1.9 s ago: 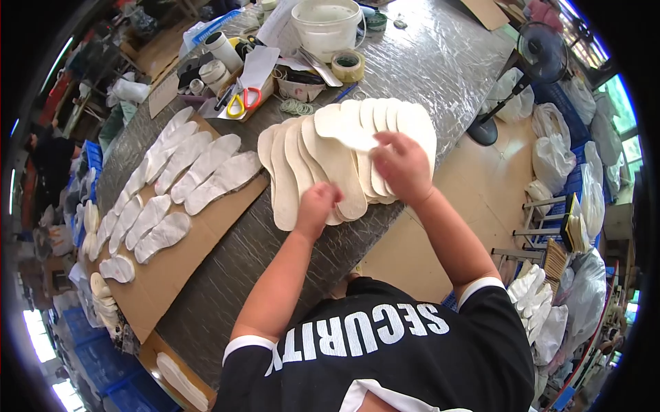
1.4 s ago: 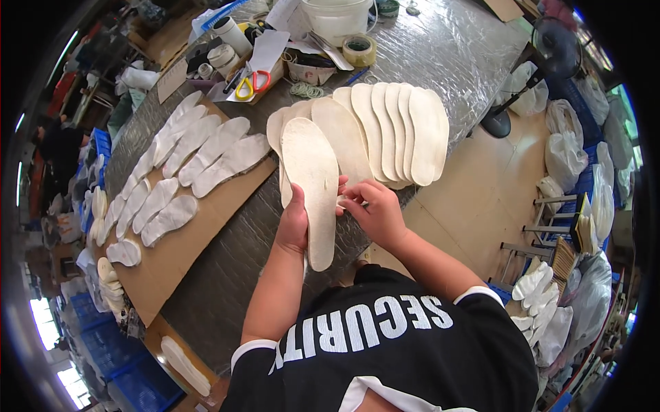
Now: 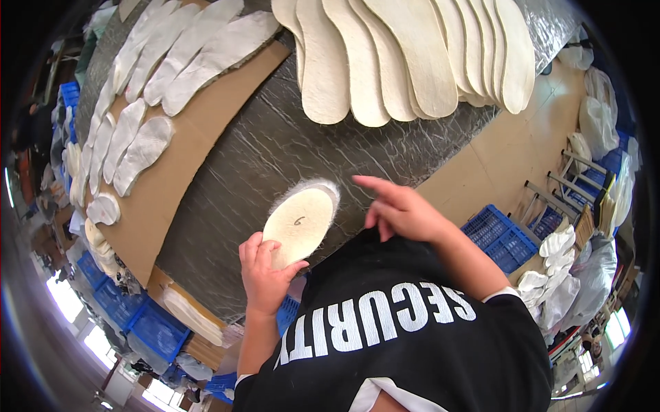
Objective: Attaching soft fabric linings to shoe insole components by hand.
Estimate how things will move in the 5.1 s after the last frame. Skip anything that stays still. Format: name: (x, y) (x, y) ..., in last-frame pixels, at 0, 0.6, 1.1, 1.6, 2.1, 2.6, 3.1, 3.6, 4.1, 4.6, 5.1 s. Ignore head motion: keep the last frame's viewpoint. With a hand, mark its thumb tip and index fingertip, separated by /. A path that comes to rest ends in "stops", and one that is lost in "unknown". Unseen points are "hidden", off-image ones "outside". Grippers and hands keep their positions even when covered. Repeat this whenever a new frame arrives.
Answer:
white fluffy fabric lining: (312, 187) (312, 187) (312, 187) (312, 187) (312, 187) (312, 187) (278, 218) (287, 221) (279, 219) stops
left hand: (305, 266)/(277, 249) (305, 264)/(278, 244) (304, 262)/(277, 243) (305, 261)/(279, 241) (307, 257)/(280, 237) (318, 268)/(285, 236) (276, 262)/(271, 262) (276, 255)/(271, 253) (265, 258)/(269, 252) (270, 246)/(275, 246) (271, 240)/(275, 240)
right hand: (377, 208)/(357, 182) (354, 213)/(329, 188) (351, 212)/(327, 187) (352, 214)/(327, 187) (346, 220)/(329, 186) (334, 247)/(283, 210) (351, 241)/(302, 203) (341, 252)/(289, 213) (307, 249)/(259, 236) (310, 233)/(264, 218) unknown

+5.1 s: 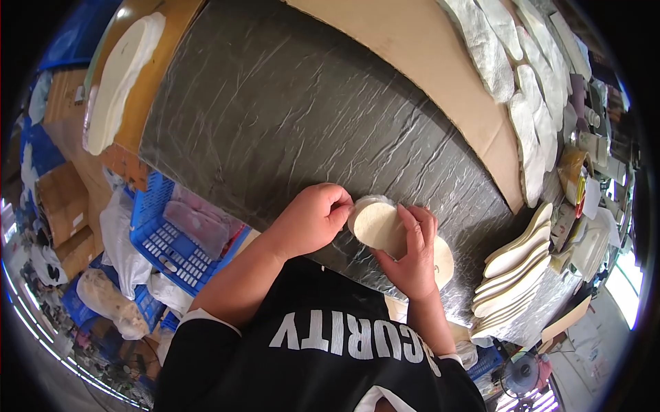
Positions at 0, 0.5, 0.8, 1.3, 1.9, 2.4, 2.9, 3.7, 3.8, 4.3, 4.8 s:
cream felt insole marked 6: (396, 239) (398, 239) (399, 239) (399, 242) (387, 248) (383, 252) (386, 254) (393, 272) (395, 285) (390, 299) (389, 275)
white fluffy fabric lining: (371, 200) (374, 201) (376, 201) (377, 206) (371, 221) (369, 233) (364, 235) (372, 267) (375, 279) (371, 295) (361, 265)
left hand: (348, 207)/(346, 210) (354, 212)/(355, 216) (355, 212)/(356, 218) (356, 227)/(354, 218) (340, 236)/(345, 214) (353, 244)/(357, 228) (353, 247)/(353, 229) (369, 273)/(380, 201) (360, 285)/(388, 237) (349, 274)/(366, 258) (332, 242)/(335, 234)

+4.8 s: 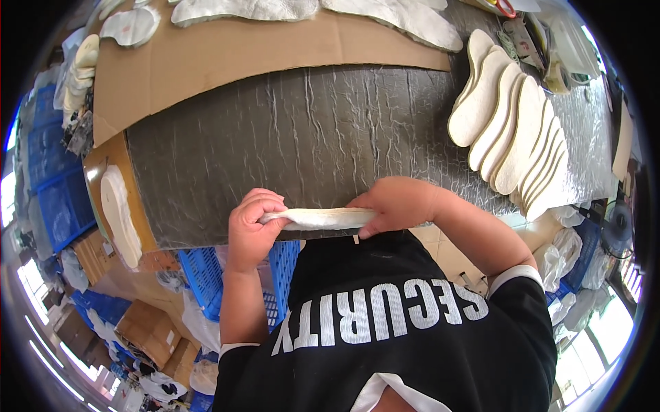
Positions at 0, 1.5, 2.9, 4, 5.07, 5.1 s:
cream felt insole marked 6: (335, 213) (114, 217) (130, 212) stops
white fluffy fabric lining: (333, 221) (126, 210) hidden hidden hidden hidden
cream felt insole marked 6: (523, 137) (523, 137) (562, 138) (335, 173) (324, 188) (324, 188)
white fluffy fabric lining: (245, 8) (245, 8) (245, 8) (241, 12) (293, 148) (295, 149)
left hand: (289, 219)/(281, 212) (132, 242)/(120, 238) (468, 174)/(475, 161) (226, 43)/(226, 26) (231, 173)/(227, 166) (248, 182)/(246, 174)
right hand: (368, 243)/(346, 212) (370, 169)/(369, 151) (549, 168)/(549, 171) (379, 142)/(382, 127) (356, 109)/(354, 106) (357, 110)/(355, 107)

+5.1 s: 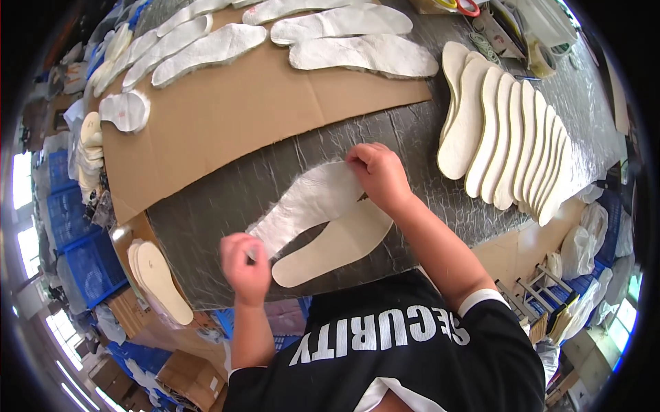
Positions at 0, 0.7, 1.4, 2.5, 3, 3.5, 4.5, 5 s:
cream felt insole marked 6: (336, 244) (326, 260) (300, 211) (311, 197) (313, 195) (327, 192) (319, 208) (328, 200)
white fluffy fabric lining: (305, 203) (307, 190) (307, 190) (307, 190) (307, 190) (307, 190) (325, 228) (361, 198)
left hand: (265, 249)/(261, 243) (299, 279)/(304, 264) (284, 253)/(273, 228) (291, 237)/(285, 209) (292, 237)/(287, 207) (301, 238)/(293, 210) (276, 228)/(271, 223) (279, 224)/(278, 219)
right hand: (353, 162)/(350, 159) (381, 188)/(373, 167) (384, 199)/(379, 173) (374, 206)/(357, 178) (374, 205)/(358, 177) (350, 230)/(353, 171) (363, 237)/(345, 181) (317, 252)/(280, 214)

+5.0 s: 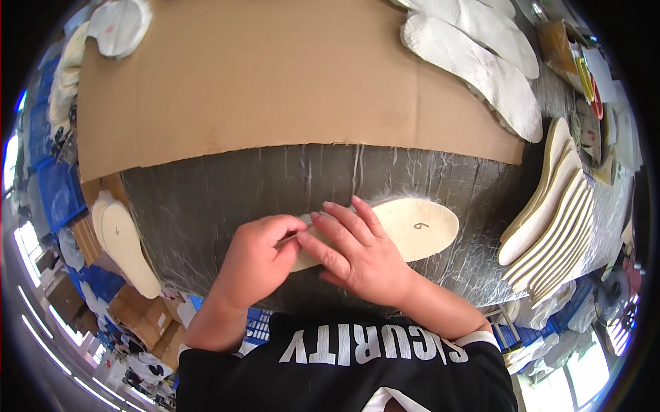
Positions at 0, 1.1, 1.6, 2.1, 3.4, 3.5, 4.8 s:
cream felt insole marked 6: (371, 235) (355, 237) (355, 237) (353, 241) (347, 250) (350, 251) (357, 369)
white fluffy fabric lining: (376, 201) (322, 207) (320, 209) (320, 208) (324, 229) (321, 230) (359, 369)
left hand: (296, 237)/(296, 230) (291, 240)/(297, 237) (292, 244)/(299, 242) (300, 253)/(292, 246) (308, 253)/(290, 235) (308, 254)/(293, 236) (331, 360)/(324, 373)
right hand: (331, 277)/(305, 233) (336, 258)/(315, 217) (335, 256)/(316, 214) (332, 259)/(312, 213) (333, 266)/(329, 227) (329, 283)/(314, 238) (363, 403)/(312, 336)

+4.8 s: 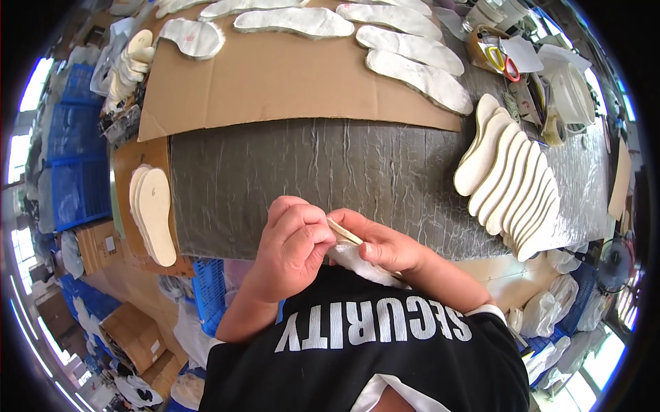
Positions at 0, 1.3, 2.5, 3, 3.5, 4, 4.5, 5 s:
cream felt insole marked 6: (356, 241) (357, 235) (365, 254) (367, 249) (374, 253) (383, 263) (385, 238) (369, 270)
white fluffy fabric lining: (359, 263) (368, 266) (369, 272) (368, 269) (372, 274) (382, 275) (383, 258) (374, 277)
left hand: (334, 241)/(329, 237) (339, 254)/(340, 251) (348, 273)/(341, 263) (347, 259)/(343, 262) (360, 262)/(355, 259) (370, 276)/(366, 270) (363, 259)/(371, 243) (407, 277)/(396, 262)
right hand: (364, 252)/(319, 232) (362, 229)/(345, 232) (378, 257)/(372, 253) (375, 257)/(376, 252) (375, 260)/(374, 252) (390, 264)/(388, 264) (398, 232)/(396, 229) (436, 235)/(430, 228)

